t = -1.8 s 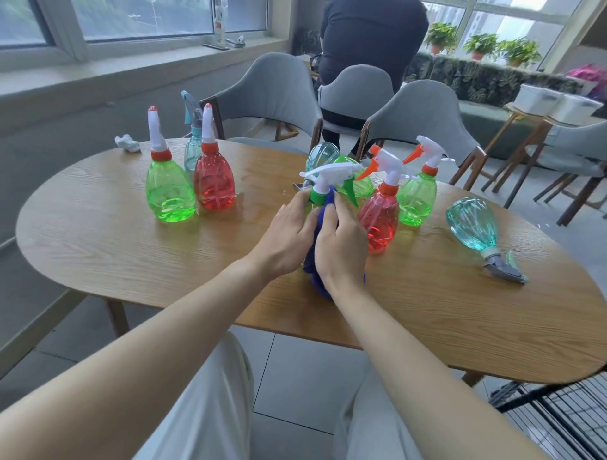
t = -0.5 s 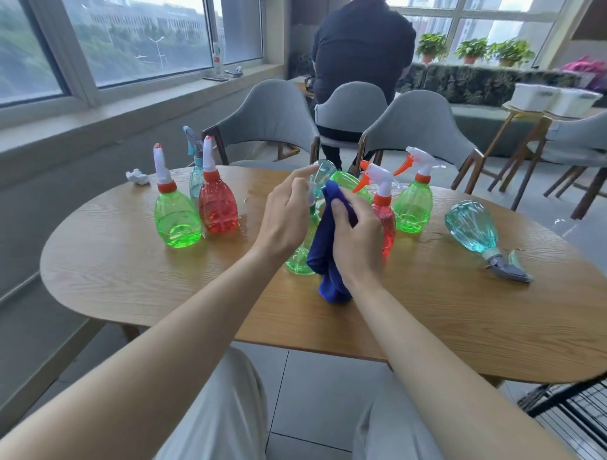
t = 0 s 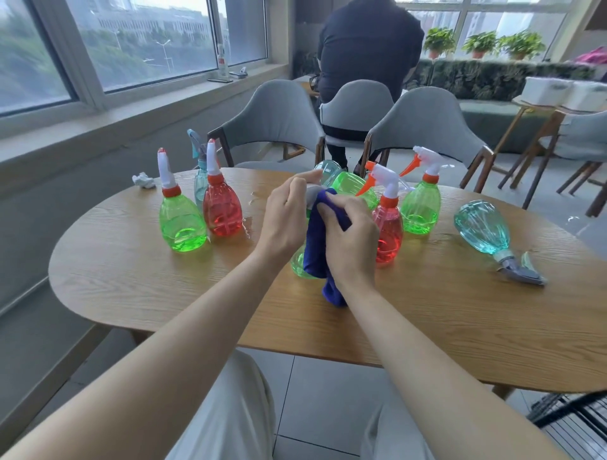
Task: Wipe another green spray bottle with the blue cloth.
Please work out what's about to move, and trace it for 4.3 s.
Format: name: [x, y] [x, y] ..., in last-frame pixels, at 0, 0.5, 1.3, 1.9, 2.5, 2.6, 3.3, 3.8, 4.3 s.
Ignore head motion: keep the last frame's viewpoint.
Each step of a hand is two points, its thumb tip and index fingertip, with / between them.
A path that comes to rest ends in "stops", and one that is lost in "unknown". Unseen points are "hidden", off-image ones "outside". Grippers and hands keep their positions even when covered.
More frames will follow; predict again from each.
blue cloth: [321, 247] [311, 238] [319, 233] [315, 231] [318, 237] [320, 237] [317, 231] [316, 237] [323, 244]
left hand: [301, 181]/[324, 171] [299, 180]/[322, 173] [294, 180]/[309, 202] [289, 177]/[313, 165] [304, 175]/[302, 169] [304, 174]/[295, 170] [296, 198]/[308, 192] [298, 198]/[303, 212] [300, 195]/[308, 205]
right hand: [324, 207]/[323, 196] [314, 204]/[315, 190] [317, 181]/[305, 177] [305, 182]/[312, 173] [309, 185]/[322, 189] [317, 187]/[322, 190] [291, 185]/[291, 169] [301, 188]/[299, 170] [352, 189]/[344, 186]

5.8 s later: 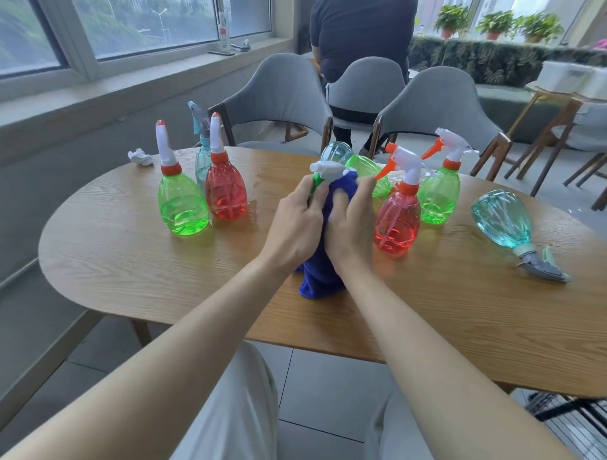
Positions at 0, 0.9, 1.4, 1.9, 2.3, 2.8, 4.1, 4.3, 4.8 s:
green spray bottle with green trigger: [322, 223] [324, 224] [326, 224] [326, 224] [326, 225] [324, 227] [314, 206] [322, 204] [331, 205]
blue cloth: [322, 248] [325, 247] [326, 243] [327, 242] [322, 245] [325, 247] [316, 219] [328, 224] [335, 231]
left hand: [321, 184]/[328, 200] [323, 197]/[335, 178] [325, 202]/[327, 204] [315, 205]/[318, 196] [300, 208]/[319, 206] [304, 219]/[330, 200] [313, 143]/[325, 178] [324, 142]/[332, 179] [337, 146]/[350, 173]
right hand: [343, 191]/[348, 193] [335, 189]/[346, 192] [336, 191]/[346, 193] [332, 194]/[350, 190] [334, 201]/[350, 191] [340, 201]/[350, 191] [314, 200]/[324, 173] [324, 175]/[324, 190] [332, 183]/[331, 192]

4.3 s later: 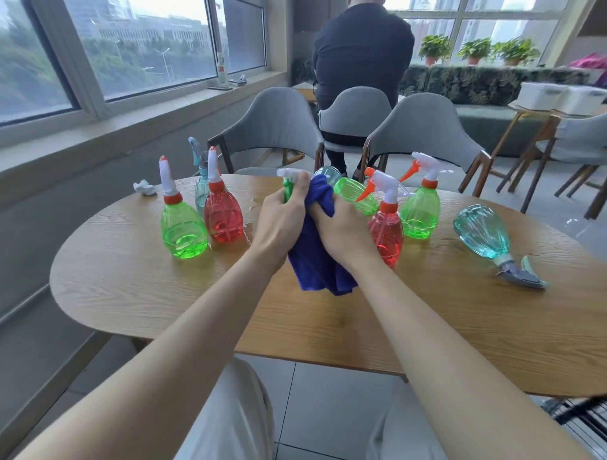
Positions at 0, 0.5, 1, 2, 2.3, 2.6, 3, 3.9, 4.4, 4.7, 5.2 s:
green spray bottle with green trigger: [308, 224] [316, 225] [318, 225] [325, 237] [333, 233] [331, 236] [332, 238] [331, 237] [316, 241] [307, 246] [313, 231]
blue cloth: [315, 242] [321, 248] [323, 253] [332, 264] [333, 259] [333, 262] [333, 266] [341, 257] [345, 274] [319, 261] [321, 252]
left hand: [306, 169]/[317, 201] [318, 173]/[332, 195] [309, 172]/[323, 190] [313, 185]/[302, 206] [325, 185]/[323, 210] [320, 189]/[322, 210] [316, 181]/[326, 211] [335, 217]/[334, 217] [314, 203]/[320, 208] [309, 202]/[313, 214] [313, 194]/[320, 199]
right hand: [308, 198]/[310, 211] [316, 204]/[316, 213] [304, 233]/[321, 216] [320, 217]/[321, 222] [337, 204]/[325, 215] [339, 215]/[326, 220] [327, 221]/[317, 225] [345, 223]/[339, 218] [352, 237]/[346, 229] [310, 230]/[305, 221] [326, 212]/[319, 229]

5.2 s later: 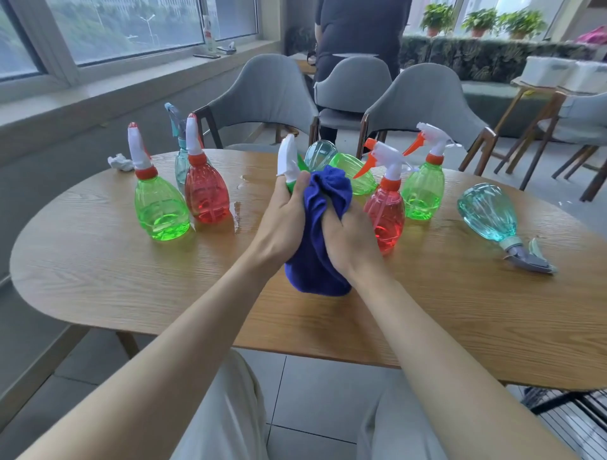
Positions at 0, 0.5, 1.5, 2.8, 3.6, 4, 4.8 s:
green spray bottle with green trigger: [305, 211] [299, 198] [300, 195] [304, 196] [284, 205] [279, 203] [297, 197]
blue cloth: [314, 235] [317, 246] [326, 243] [326, 241] [325, 251] [316, 238] [329, 247]
left hand: [306, 168]/[313, 175] [276, 154]/[296, 171] [280, 154]/[315, 172] [309, 176]/[293, 170] [269, 186]/[274, 192] [251, 183]/[250, 196] [280, 178]/[280, 182]
right hand: [321, 190]/[312, 208] [326, 204]/[312, 215] [331, 188]/[312, 209] [344, 201]/[329, 202] [325, 234]/[322, 223] [316, 222]/[313, 215] [345, 193]/[319, 214]

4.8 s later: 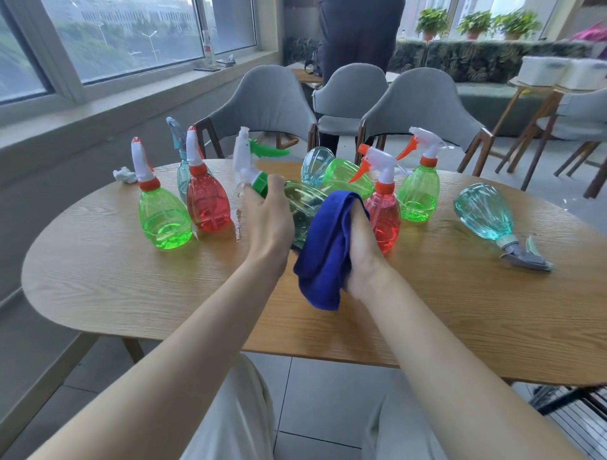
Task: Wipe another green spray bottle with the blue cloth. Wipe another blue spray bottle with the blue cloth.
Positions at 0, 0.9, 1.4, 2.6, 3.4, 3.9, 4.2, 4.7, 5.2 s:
green spray bottle with green trigger: [294, 203] [289, 199] [269, 210] [255, 180] [245, 175] stops
blue cloth: [326, 250] [322, 255] [315, 264] [299, 252] [320, 245] [338, 249] [341, 248] [337, 253] [329, 224]
blue spray bottle with gray nozzle: [316, 169] [316, 169] [316, 169] [316, 169] [316, 169] [318, 168] [316, 168] [303, 179] [299, 205]
left hand: [276, 185]/[277, 189] [266, 186]/[270, 187] [258, 175]/[250, 173] [269, 196]/[239, 177] [305, 204]/[289, 189] [313, 200]/[301, 191] [309, 187]/[304, 180] [288, 177]/[287, 174] [282, 141]/[286, 150]
right hand: [340, 197]/[315, 219] [330, 221]/[321, 241] [309, 231]/[312, 227] [289, 222]/[299, 213] [314, 216]/[322, 208] [340, 218]/[348, 216] [341, 218]/[347, 215] [335, 221]/[339, 218] [325, 190]/[325, 196]

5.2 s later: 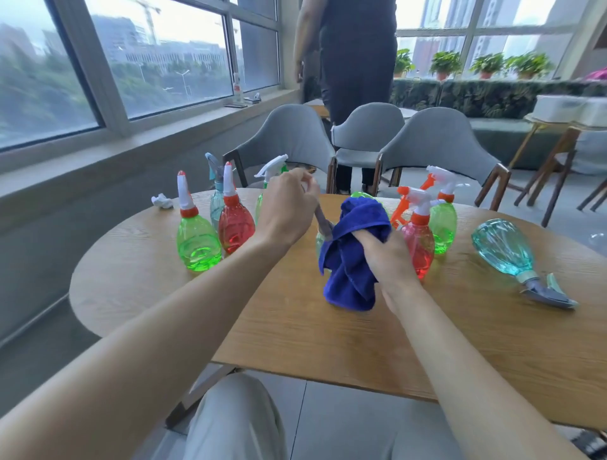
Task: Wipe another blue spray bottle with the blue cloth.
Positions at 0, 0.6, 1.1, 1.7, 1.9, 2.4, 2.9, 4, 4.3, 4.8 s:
blue cloth: [352, 254] [369, 262] [385, 234] [365, 243] [367, 244] [361, 247] [365, 248] [363, 242] [355, 232] [359, 237]
blue spray bottle with gray nozzle: [323, 235] [342, 247] [345, 254] [340, 261] [340, 262] [338, 266] [338, 267] [341, 262] stops
left hand: [310, 178]/[313, 186] [361, 202]/[356, 201] [340, 208]/[353, 203] [339, 214]/[360, 205] [346, 210]/[357, 201] [356, 205]/[361, 198] [348, 200]/[351, 217] [348, 220]/[357, 207] [331, 185]/[345, 180] [340, 196]/[343, 191]
right hand: [349, 223]/[349, 229] [377, 223]/[369, 226] [391, 200]/[384, 205] [359, 206]/[362, 200] [366, 217]/[362, 204] [349, 209]/[368, 210] [354, 218]/[366, 205] [364, 204]/[369, 205] [366, 202]/[368, 184] [369, 207]/[374, 182]

